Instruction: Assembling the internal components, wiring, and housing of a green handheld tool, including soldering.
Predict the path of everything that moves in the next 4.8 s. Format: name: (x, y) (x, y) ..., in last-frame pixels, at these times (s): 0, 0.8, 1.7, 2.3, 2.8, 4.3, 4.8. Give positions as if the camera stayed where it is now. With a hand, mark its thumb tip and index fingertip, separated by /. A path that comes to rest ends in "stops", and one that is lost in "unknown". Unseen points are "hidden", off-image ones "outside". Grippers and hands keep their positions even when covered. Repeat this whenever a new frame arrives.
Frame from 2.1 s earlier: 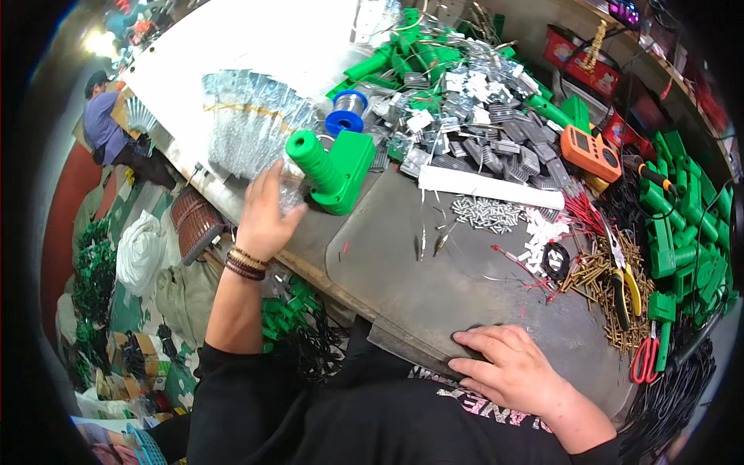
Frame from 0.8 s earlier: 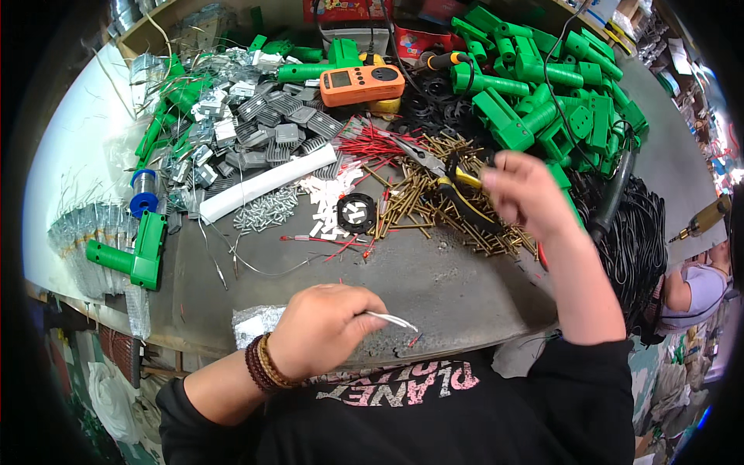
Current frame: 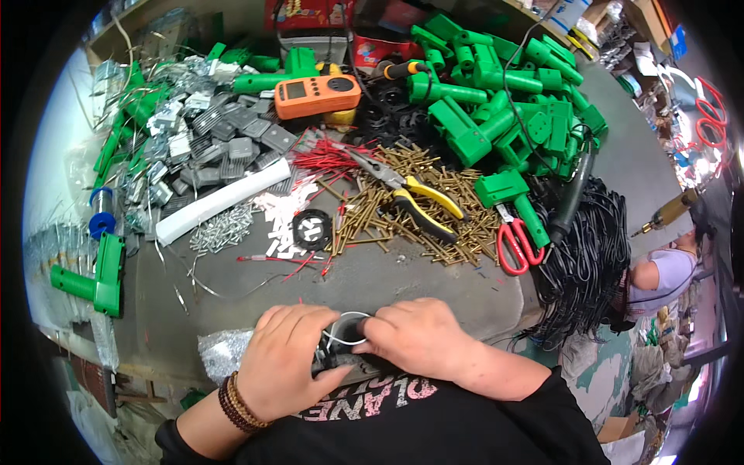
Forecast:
green housing half with screw posts: hidden hidden (421, 282) (404, 344) (287, 430) (310, 342) (309, 353)
green housing cover half: hidden hidden (411, 276) (425, 324) (282, 419) (307, 352) (313, 367)
long brass screws: hidden hidden hidden hidden hidden (389, 328) (379, 348)
left hand: (344, 369)/(335, 320) (342, 375)/(333, 311) (372, 293)/(313, 209) (395, 345)/(371, 253) (314, 459)/(267, 362) (276, 377)/(249, 314) (305, 405)/(261, 368)
right hand: (362, 348)/(370, 330) (381, 336)/(394, 324) (536, 301)/(527, 235) (420, 366)/(423, 234) (457, 257)/(458, 238) (392, 342)/(397, 317) (387, 339)/(397, 303)

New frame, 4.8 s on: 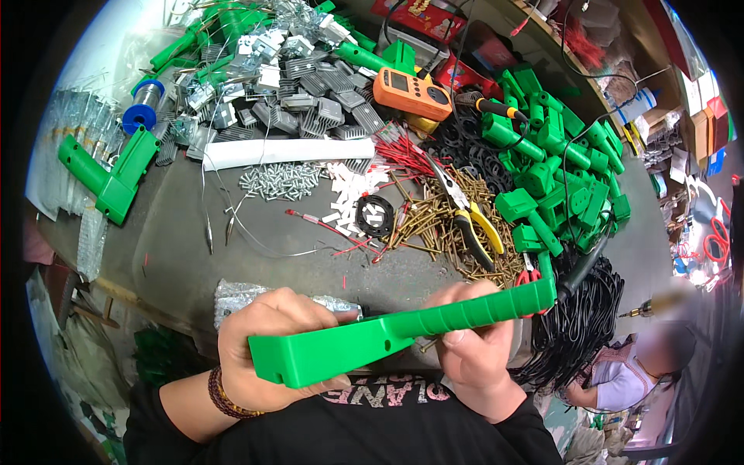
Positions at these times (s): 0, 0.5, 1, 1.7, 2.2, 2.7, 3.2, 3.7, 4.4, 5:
bubble-wrapped metal heating plate with white leads: (273, 301) (273, 301) (273, 301) (275, 316) (300, 317) (306, 317) stops
green housing half with screw posts: (366, 334) (368, 325) (368, 348) (426, 325) (389, 319) (393, 317) (387, 320) (391, 318) stops
green housing cover half: (366, 349) (370, 337) (368, 336) (433, 326) (387, 322) (393, 319) (382, 322) stops
long brass screws: (429, 344) (408, 330) (425, 346) (393, 349) hidden hidden hidden hidden hidden hidden
black electric screwdriver: (585, 263) (585, 263) (585, 263) (585, 263) (585, 263) (579, 271) (553, 348) (512, 340) (513, 343) (513, 346)
left hand: (345, 388)/(315, 338) (360, 375)/(337, 328) (346, 377)/(336, 309) (369, 363)/(379, 306) (377, 370)/(377, 302) (393, 356)/(403, 315) (394, 354)/(401, 313) (398, 352)/(406, 312) (391, 349)/(406, 312) (387, 348)/(412, 309)
right hand: (441, 337)/(456, 306) (440, 346)/(431, 321) (459, 337)/(441, 308) (466, 346)/(457, 323) (436, 348)/(423, 320) (581, 262)/(603, 262) (591, 366)/(588, 336) (549, 352)/(546, 308) (544, 359)/(543, 319) (536, 376)/(537, 330)

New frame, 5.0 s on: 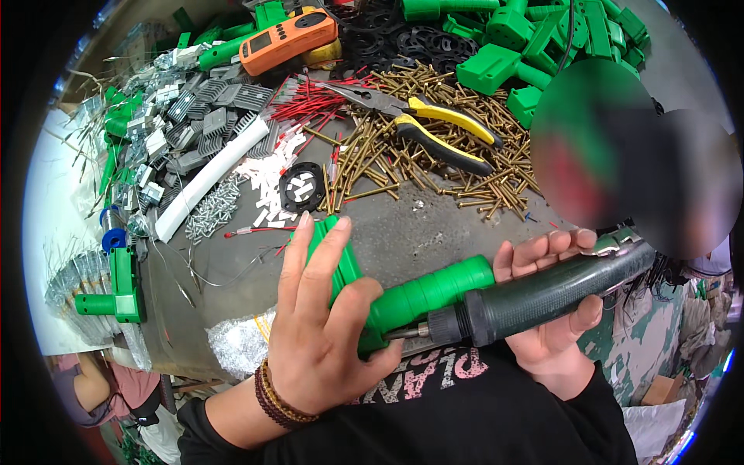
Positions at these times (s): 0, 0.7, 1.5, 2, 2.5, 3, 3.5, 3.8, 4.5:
bubble-wrapped metal heating plate with white leads: (253, 339) (253, 339) (272, 341) (263, 328) (238, 333) (217, 342) (237, 333) (228, 340) (228, 340)
black plastic spacer: hidden hidden (322, 335) (305, 322) (308, 321) (310, 309) (313, 298) (301, 307) (301, 307)
green housing half with screw posts: (366, 302) (360, 302) (358, 307) (348, 304) (346, 307) (323, 297) (356, 267) (360, 289) (346, 303)
green housing cover half: (374, 300) (353, 297) (386, 301) (384, 303) (414, 296) (406, 269) (418, 29) stops
black electric screwdriver: (546, 293) (579, 300) (559, 243) (543, 241) (534, 233) (669, 237) (596, 118) stops
white strip of green round stickers: (210, 177) (210, 177) (210, 177) (210, 177) (210, 177) (210, 177) (210, 177) (210, 177) (195, 143)
left hand: (382, 333)/(375, 285) (368, 318)/(373, 271) (329, 326)/(298, 230) (331, 348)/(297, 227) (340, 362)/(306, 225) (336, 342)/(268, 227) (320, 332)/(299, 267) (255, 272)/(236, 233) (172, 125)/(198, 110)
right hand: (595, 331)/(585, 248) (593, 347)/(589, 260) (632, 249)/(608, 172) (623, 245)/(596, 191) (617, 235)/(592, 179) (720, 215)/(701, 173) (465, 236)/(433, 191) (442, 259)/(413, 239) (425, 285)/(414, 242)

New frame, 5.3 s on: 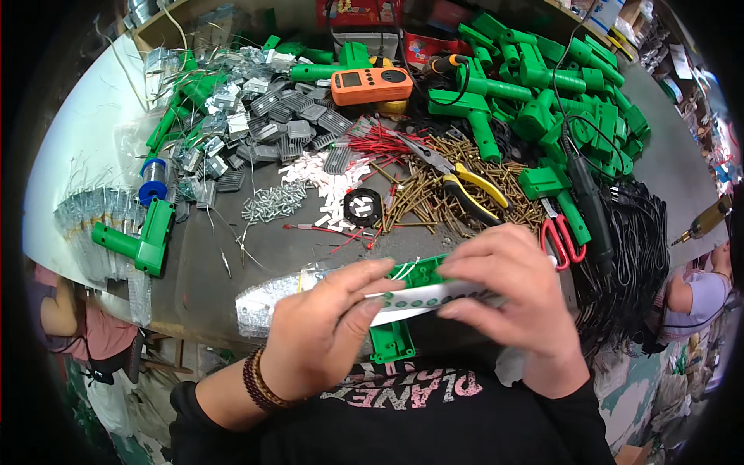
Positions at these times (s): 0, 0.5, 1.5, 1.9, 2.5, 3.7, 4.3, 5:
bubble-wrapped metal heating plate with white leads: (285, 300) (285, 300) (285, 300) (285, 300) (285, 307) (294, 302) (266, 307) (266, 307)
green housing half with screw posts: (401, 285) (401, 285) (401, 285) (401, 285) (390, 291) (385, 294) (392, 282) (392, 282)
white strip of green round stickers: (432, 296) (416, 265) (374, 241) (374, 241) (374, 241) (374, 241) (391, 214) (372, 255)
left hand: (374, 307)/(379, 257) (326, 257)/(326, 226) (336, 316)/(351, 300) (369, 384)/(386, 384) (332, 310)/(334, 298) (334, 314)/(337, 302) (325, 210)/(342, 175) (274, 268)/(270, 233)
right hand: (445, 305)/(452, 277) (414, 340)/(414, 336) (414, 385)/(415, 376) (417, 380)/(423, 370) (413, 368)/(405, 366) (413, 360)/(405, 354) (447, 242)/(441, 203) (467, 290)/(456, 274)

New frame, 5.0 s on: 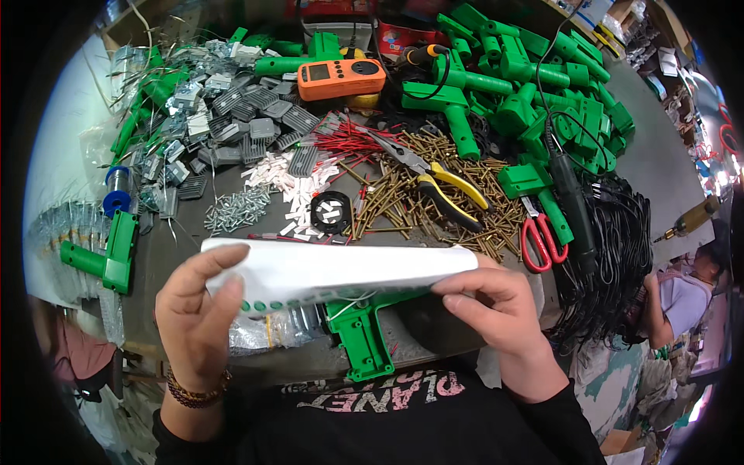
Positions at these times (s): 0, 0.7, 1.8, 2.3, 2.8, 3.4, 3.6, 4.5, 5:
white strip of green round stickers: (343, 272) (347, 309) (271, 303) (276, 301) (298, 317) (318, 320) (318, 327) (268, 310) (140, 203)
left hand: (240, 287)/(233, 248) (239, 350)/(234, 316) (341, 345)/(331, 322) (350, 353)/(337, 350) (348, 354)/(327, 349) (336, 333)/(314, 337) (315, 324)/(295, 327) (262, 298)/(257, 276) (122, 234)/(146, 214)
right hand: (448, 301)/(435, 285) (442, 316)/(445, 296) (389, 362)/(397, 349) (373, 371)/(384, 361) (368, 373)/(380, 366) (359, 361)/(372, 354) (360, 360)/(374, 353) (351, 350)/(361, 345) (363, 253)/(365, 248)

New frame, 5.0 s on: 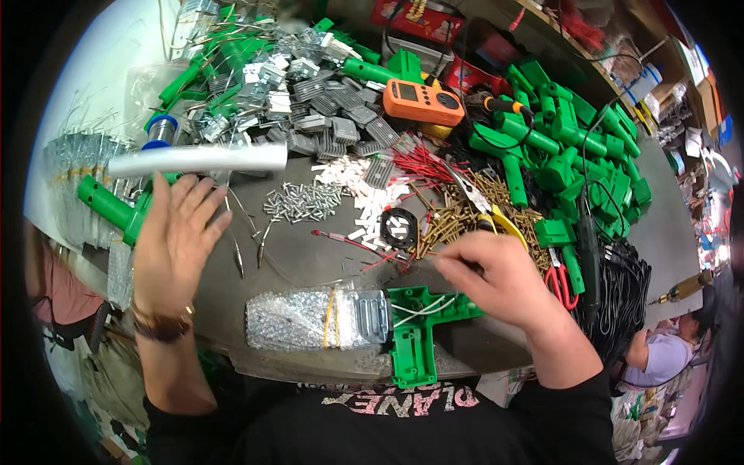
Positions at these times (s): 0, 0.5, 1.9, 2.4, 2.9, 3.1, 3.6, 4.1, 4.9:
green housing half with screw posts: (418, 319) (418, 319) (421, 342) (423, 344) (426, 329) (426, 329) (415, 348) (422, 341) (420, 342)
white strip of green round stickers: (198, 160) (220, 170) stops
short red wire: hidden hidden hidden hidden (411, 167) (419, 184) (439, 235) (460, 292) (459, 299)
left hand: (173, 188)/(203, 175) (404, 331)/(400, 307) (420, 285)/(411, 278) (421, 297)/(412, 287) (423, 296)/(415, 284) (413, 285)/(403, 273) (418, 280)/(407, 268) (420, 279)/(410, 269) (422, 310)/(419, 300)
right hand: (435, 272)/(435, 268) (410, 173)/(405, 161) (435, 316)/(442, 280) (425, 332)/(427, 292) (406, 148)/(410, 140) (455, 182)/(456, 176) (462, 328)/(454, 316) (432, 307)/(446, 290) (454, 312)/(461, 297)

